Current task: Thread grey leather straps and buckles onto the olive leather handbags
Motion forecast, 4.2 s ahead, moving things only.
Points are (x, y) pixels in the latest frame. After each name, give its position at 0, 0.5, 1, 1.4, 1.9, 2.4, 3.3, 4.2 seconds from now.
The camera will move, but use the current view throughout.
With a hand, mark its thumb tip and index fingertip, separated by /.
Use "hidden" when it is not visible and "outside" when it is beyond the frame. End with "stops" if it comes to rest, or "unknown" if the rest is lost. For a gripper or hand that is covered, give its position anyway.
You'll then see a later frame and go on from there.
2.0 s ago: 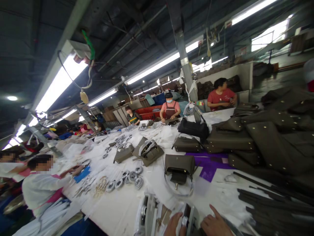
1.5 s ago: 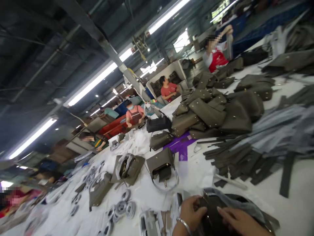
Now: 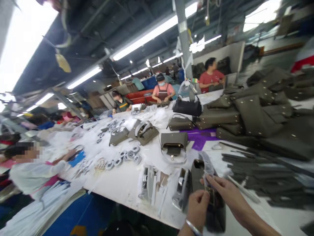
olive leather handbag: (207, 195) (199, 181) (200, 188) (206, 191) (212, 188) (211, 182) (208, 183) (216, 188)
plastic-wrapped grey strap: (208, 170) (205, 168) (204, 170) (201, 170) (202, 170) (200, 168) (191, 155) (192, 167)
right hand: (206, 175)/(201, 179) (207, 169)/(200, 173) (205, 181)/(199, 184) (205, 196)/(198, 183) (208, 201)/(200, 194) (209, 195)/(206, 182) (215, 224)/(215, 217) (224, 213)/(222, 209)

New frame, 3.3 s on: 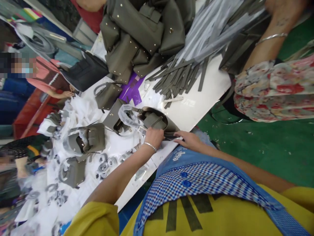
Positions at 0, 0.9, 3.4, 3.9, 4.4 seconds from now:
plastic-wrapped grey strap: (132, 118) (140, 126) (141, 124) (143, 125) (141, 120)
left hand: (165, 137)/(162, 135) (170, 131)/(167, 132) (172, 126)/(170, 126) stops
right hand: (175, 141)/(174, 136) (174, 129)/(173, 128) unknown

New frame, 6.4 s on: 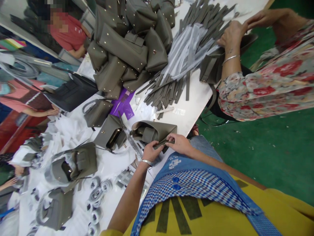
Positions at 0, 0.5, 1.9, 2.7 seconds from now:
white-handled tool: (166, 110) (166, 110) (175, 140) (175, 140)

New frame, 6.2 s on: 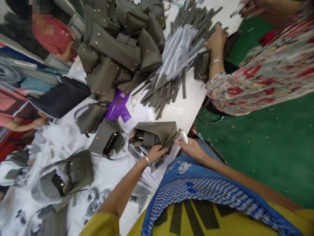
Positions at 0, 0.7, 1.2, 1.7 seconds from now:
white-handled tool: (184, 137) (181, 143) (179, 143) (179, 139)

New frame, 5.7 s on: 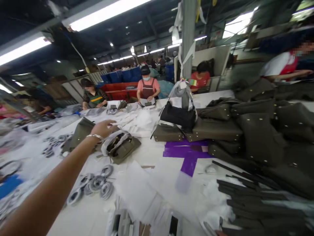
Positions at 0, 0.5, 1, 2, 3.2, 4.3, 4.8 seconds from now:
olive leather handbag: (262, 138) (262, 138) (279, 142) outside outside outside outside
left hand: (117, 126)/(115, 124) (183, 189)/(186, 186) unknown

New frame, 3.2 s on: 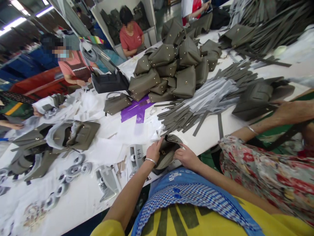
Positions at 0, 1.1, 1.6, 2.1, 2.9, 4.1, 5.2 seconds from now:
olive leather handbag: (168, 152) (171, 149) (170, 145) (166, 147) stops
plastic-wrapped grey strap: hidden hidden (214, 100) (169, 109) (135, 141) (160, 138) (163, 140)
left hand: (159, 152)/(164, 138) (155, 152)/(163, 142) (158, 149)/(162, 141) (163, 119)/(163, 116) (112, 156)/(112, 157) (145, 148)/(151, 140) (154, 151)/(153, 141)

